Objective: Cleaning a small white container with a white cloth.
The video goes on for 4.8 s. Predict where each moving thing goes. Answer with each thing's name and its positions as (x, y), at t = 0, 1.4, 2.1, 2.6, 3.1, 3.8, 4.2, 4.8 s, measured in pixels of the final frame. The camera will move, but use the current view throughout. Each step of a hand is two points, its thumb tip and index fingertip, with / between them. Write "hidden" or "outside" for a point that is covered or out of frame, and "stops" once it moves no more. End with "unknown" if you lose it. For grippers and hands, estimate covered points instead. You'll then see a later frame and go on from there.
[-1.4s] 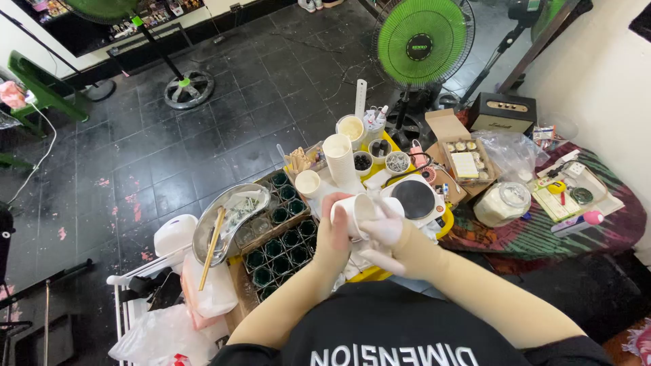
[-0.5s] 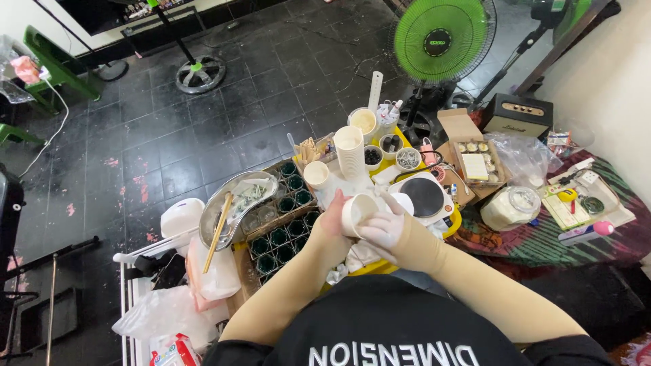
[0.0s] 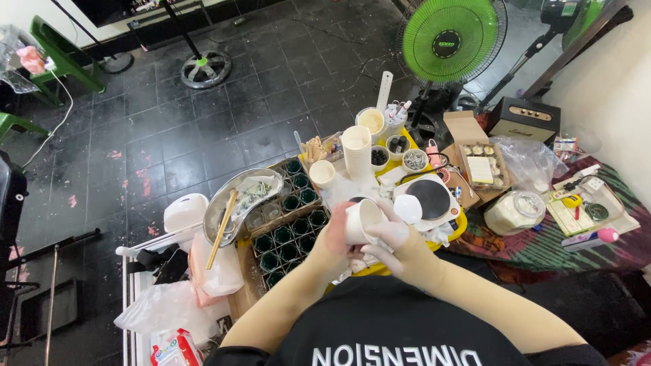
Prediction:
small white paper cup: (363, 223) (370, 237) (376, 211) (396, 230) (333, 175) (321, 166) stops
white cloth: (378, 236) (375, 245) (380, 201) (400, 205) (411, 240) (438, 261) (433, 266) (392, 236)
left hand: (338, 205)/(363, 209) (357, 211)/(388, 223) (370, 217)/(378, 209) (377, 249)/(389, 255) (332, 197)/(336, 197) (325, 181)/(329, 175) (338, 175)/(333, 165) (382, 232)/(377, 228)
right hand: (366, 250)/(367, 228) (373, 269)/(377, 258) (391, 238)/(370, 212) (410, 198)/(378, 204) (417, 242)/(390, 226) (454, 254)/(439, 250) (440, 249)/(430, 255) (398, 242)/(389, 214)

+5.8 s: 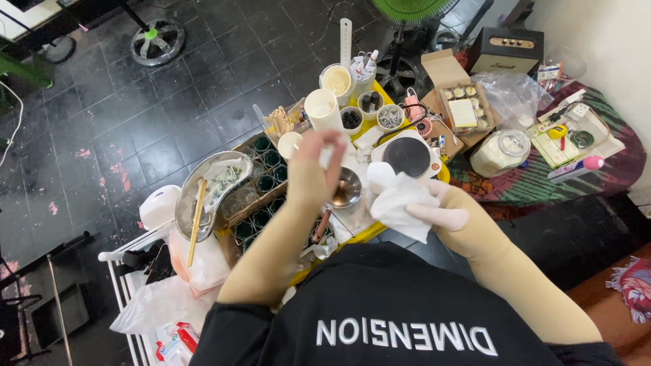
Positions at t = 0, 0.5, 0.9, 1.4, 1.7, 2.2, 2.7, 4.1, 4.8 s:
small white paper cup: (320, 105) (325, 99) (313, 98) (360, 131) (369, 126) (340, 135) (332, 153) (330, 187) (319, 180)
white cloth: (404, 206) (436, 226) (412, 187) (382, 195) (384, 192) (380, 192) (395, 194) (347, 194) (323, 212)
spray bottle with white cap: (379, 178) (379, 178) (379, 178) (380, 173) (382, 170) (395, 174) (366, 165) (377, 162) (377, 162)
left hand: (341, 144)/(337, 135) (329, 121)/(333, 110) (326, 115)/(317, 113) (358, 154)/(366, 127) (366, 145)/(378, 132) (351, 156)/(328, 107) (348, 172)/(313, 120) (321, 188)/(335, 163) (288, 160)/(312, 156)
right hand: (411, 210)/(390, 191) (440, 223)/(425, 219) (402, 202)/(399, 160) (365, 194)/(368, 157) (370, 192)/(370, 172) (387, 202)/(382, 154) (378, 194)/(376, 158) (361, 207)/(345, 203) (322, 227)/(312, 197)

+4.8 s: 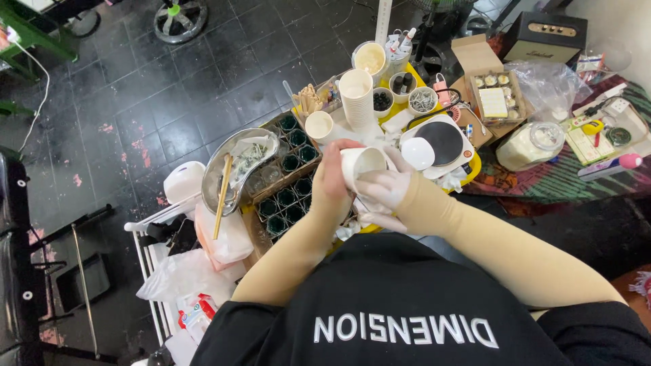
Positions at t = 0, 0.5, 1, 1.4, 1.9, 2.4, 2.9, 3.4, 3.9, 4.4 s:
small white paper cup: (363, 169) (350, 168) (350, 177) (361, 173) (382, 180) (404, 206) (416, 185) (435, 192) (351, 115) (319, 124)
white cloth: (366, 201) (369, 206) (354, 183) (380, 197) (397, 201) (437, 209) (436, 163) (440, 162) (457, 168) (488, 169)
left hand: (331, 148)/(354, 145) (336, 166)/(336, 150) (327, 152)/(350, 157) (373, 196)/(349, 159) (369, 181)/(370, 151) (382, 199)/(401, 161) (415, 210)/(421, 204) (421, 219)/(430, 213) (353, 137)/(356, 127) (332, 142)/(325, 129)
right hand: (364, 216)/(355, 185) (363, 204)/(342, 177) (352, 216)/(339, 190) (375, 199)/(367, 182) (396, 210)/(395, 199) (424, 219)/(419, 208) (463, 185)/(449, 169) (459, 200)/(439, 165) (473, 169)/(453, 161) (517, 166)/(497, 160)

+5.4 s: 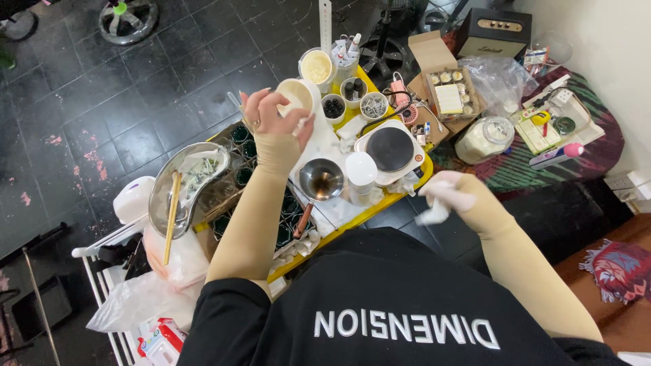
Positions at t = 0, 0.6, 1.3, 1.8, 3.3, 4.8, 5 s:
small white paper cup: (296, 100) (328, 131) (341, 136) (312, 161) (309, 236) (289, 226) (296, 223)
white cloth: (436, 203) (372, 205) (360, 204) (397, 194) (327, 234) (307, 221) (316, 223)
spray bottle with white cap: (361, 176) (353, 175) (352, 179) (348, 185) stops
left hand: (310, 120)/(305, 118) (330, 148)/(346, 128) (344, 146)/(359, 133) (326, 174)/(284, 126) (292, 231)/(325, 196) (268, 201)/(300, 190) (280, 201)/(305, 190)
right hand: (438, 183)/(428, 191) (345, 205)/(349, 150) (340, 198)/(346, 165) (393, 188)/(395, 140) (329, 280)/(330, 252) (327, 277)/(305, 234) (322, 268)/(310, 226)

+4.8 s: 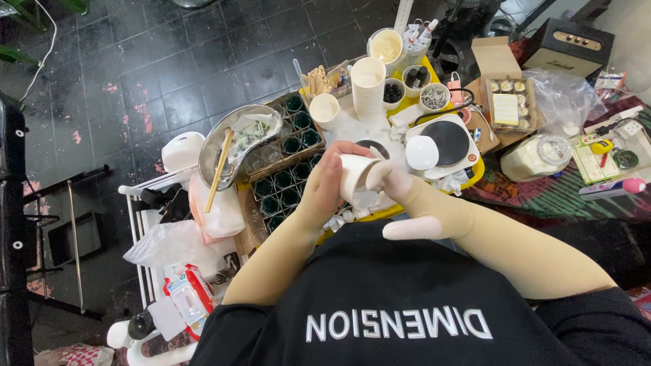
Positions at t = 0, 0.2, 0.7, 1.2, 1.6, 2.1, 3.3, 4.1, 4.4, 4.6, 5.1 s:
small white paper cup: (359, 178) (366, 177) (368, 175) (360, 174) (365, 176) (377, 183) (373, 172) (310, 102) (318, 102) (321, 104) (322, 107)
white cloth: (374, 179) (378, 185) (374, 179) hidden hidden hidden (374, 159) (435, 179) (488, 191) (484, 190) (481, 189)
left hand: (335, 156)/(364, 152) (346, 158)/(368, 153) (346, 148)/(376, 153) (352, 177)/(356, 148) (377, 209)/(365, 164) (390, 214)/(372, 182) (368, 193)/(372, 185) (313, 124)/(319, 104) (315, 127)/(328, 109) (329, 123)/(332, 112) (336, 126)/(333, 109)
right hand: (386, 237)/(370, 191) (376, 231)/(373, 186) (370, 227)/(361, 186) (378, 236)/(364, 193) (381, 210)/(366, 175) (397, 230)/(368, 182) (382, 204)/(372, 175) (450, 188)/(442, 162) (497, 201)/(496, 177) (496, 202)/(492, 177) (492, 195)/(485, 174)

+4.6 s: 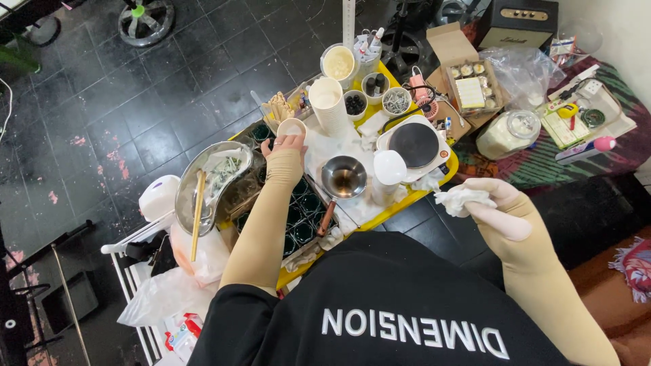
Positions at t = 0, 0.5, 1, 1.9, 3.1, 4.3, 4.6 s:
small white paper cup: (325, 94) (325, 94) (332, 101) (326, 119) (379, 147) (327, 220) (314, 228)
white cloth: (461, 199) (458, 198) (463, 199) (439, 208) (403, 203) (349, 224) (338, 231)
spray bottle with white cap: (389, 174) (389, 174) (389, 174) (389, 174) (394, 180) (380, 194) (380, 194)
left hand: (302, 149)/(303, 137) (310, 151)/(303, 135) (330, 124)/(341, 103) (346, 136)/(340, 135) (377, 161)/(377, 133) (319, 220)/(333, 199) (341, 250)/(312, 224)
right hand: (474, 209)/(466, 186) (469, 201)/(458, 182) (475, 202)/(461, 182) (440, 212)/(415, 190) (386, 202)/(382, 163) (360, 232)/(342, 231) (337, 231)/(313, 221)

